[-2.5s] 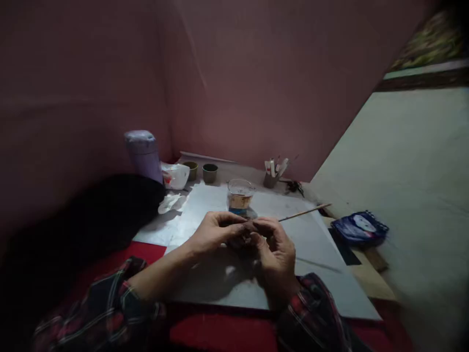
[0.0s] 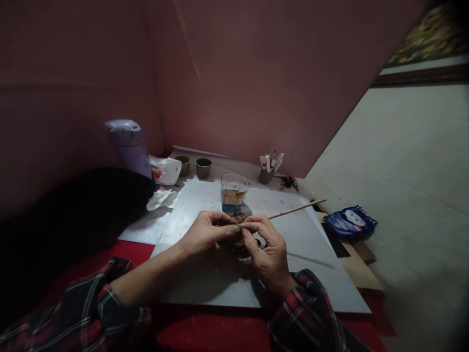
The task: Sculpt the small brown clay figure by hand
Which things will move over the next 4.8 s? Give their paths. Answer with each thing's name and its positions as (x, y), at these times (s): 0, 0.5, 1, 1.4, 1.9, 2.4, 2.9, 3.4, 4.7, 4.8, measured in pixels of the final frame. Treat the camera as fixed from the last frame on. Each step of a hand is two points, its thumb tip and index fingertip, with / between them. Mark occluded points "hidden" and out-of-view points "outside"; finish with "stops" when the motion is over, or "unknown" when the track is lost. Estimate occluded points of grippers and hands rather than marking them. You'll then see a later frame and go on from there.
left hand: (242, 228)/(239, 229) (245, 230)/(241, 232) (242, 230)/(243, 232) (240, 232)/(243, 235) (240, 233)/(242, 236) (241, 230)/(239, 233) (239, 220)/(234, 228) (239, 219)/(236, 227) (243, 227)/(242, 218) (244, 234)/(243, 221)
right hand: (245, 229)/(239, 231) (245, 229)/(240, 234) (246, 228)/(242, 234) (247, 228)/(244, 235) (246, 229)/(244, 237) (244, 228)/(240, 232) (248, 228)/(239, 224) (243, 233)/(239, 230) (247, 228)/(244, 219) (247, 229)/(243, 221)

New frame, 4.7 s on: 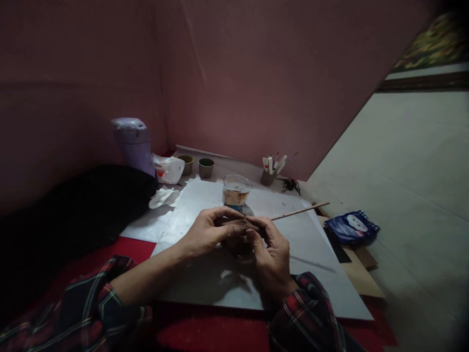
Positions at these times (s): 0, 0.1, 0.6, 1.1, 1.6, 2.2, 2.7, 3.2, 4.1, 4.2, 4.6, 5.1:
left hand: (245, 228)/(244, 219) (246, 235)/(245, 222) (245, 235)/(249, 230) (242, 233)/(246, 218) (238, 226)/(242, 219) (246, 238)/(247, 211) (243, 228)/(237, 211) (246, 231)/(236, 223) (239, 222)/(238, 220) (237, 221)/(237, 221) (242, 219)/(243, 213) (239, 225)/(242, 215)
right hand: (249, 229)/(246, 220) (249, 230)/(245, 222) (249, 230)/(244, 224) (256, 226)/(250, 221) (255, 226)/(249, 216) (254, 226)/(251, 217) (239, 239)/(245, 217) (243, 237)/(241, 226) (246, 230)/(243, 227) (245, 232)/(242, 229) (249, 231)/(245, 225) (242, 231)/(244, 218)

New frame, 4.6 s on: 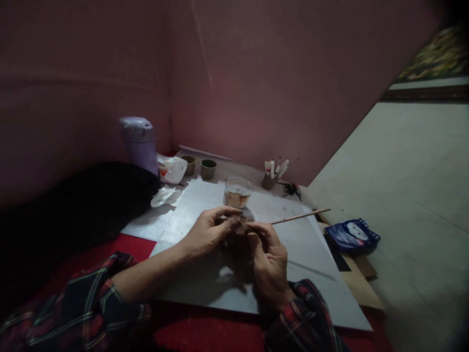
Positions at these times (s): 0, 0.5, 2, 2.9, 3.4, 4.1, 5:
left hand: (244, 221)/(244, 215) (240, 226)/(243, 217) (243, 229)/(244, 219) (245, 232)/(248, 222) (243, 226)/(248, 223) stops

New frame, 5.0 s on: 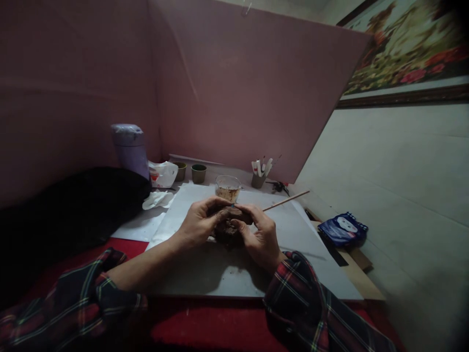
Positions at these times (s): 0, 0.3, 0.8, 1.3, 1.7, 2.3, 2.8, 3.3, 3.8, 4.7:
left hand: (233, 210)/(233, 206) (233, 211)/(236, 202) (233, 214)/(234, 199) (227, 208)/(225, 213) (226, 199)/(228, 204) (231, 208)/(230, 208) (234, 212)/(235, 200) (232, 208)/(232, 208) (236, 212)/(231, 208) (235, 211)/(231, 204)
right hand: (235, 219)/(234, 209) (239, 219)/(237, 207) (236, 220)/(236, 205) (235, 221)/(236, 207) (238, 219)/(241, 204) (236, 221)/(238, 206) (244, 215)/(237, 207) (241, 217)/(234, 211) (233, 222)/(237, 205) (234, 223)/(232, 210)

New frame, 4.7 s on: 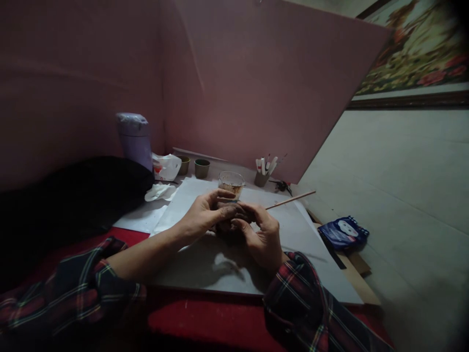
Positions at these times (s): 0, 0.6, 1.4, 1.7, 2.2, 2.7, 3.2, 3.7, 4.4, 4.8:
small brown clay figure: (229, 218) (231, 226) (232, 223) (233, 220) (232, 226) (234, 223) (232, 228) (233, 224) stops
left hand: (239, 208)/(235, 200) (239, 208)/(236, 208) (240, 209)/(236, 207) (242, 224)/(241, 206) (240, 218)/(239, 211) (239, 221)/(240, 203) (239, 218)/(238, 215) (238, 224)/(242, 211) (235, 217)/(237, 213) (241, 213)/(235, 209)
right hand: (236, 220)/(235, 207) (238, 220)/(238, 211) (240, 214)/(237, 210) (246, 209)/(243, 207) (238, 219)/(237, 211) (248, 210)/(244, 207) (241, 217)/(237, 214) (246, 208)/(239, 211) (239, 217)/(234, 211) (236, 220)/(237, 208)

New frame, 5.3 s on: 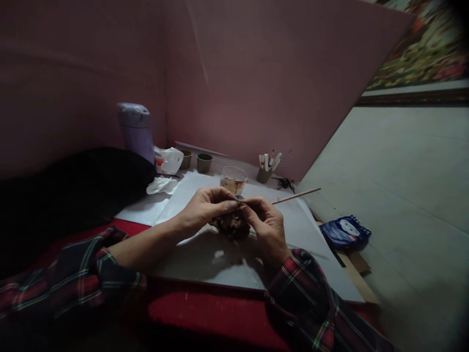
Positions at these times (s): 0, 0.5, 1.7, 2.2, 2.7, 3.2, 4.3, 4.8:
left hand: (241, 203)/(238, 204) (230, 203)/(237, 198) (243, 222)/(247, 193) (241, 213)/(236, 194) (242, 213)/(234, 203) (244, 223)/(245, 200) (241, 204)/(239, 202) (238, 195)/(236, 199)
right hand: (242, 207)/(240, 206) (242, 209)/(243, 198) (253, 203)/(249, 195) (243, 207)/(243, 197) (241, 210)/(238, 206) (245, 206)/(242, 206) (245, 204)/(241, 206) (235, 217)/(240, 196)

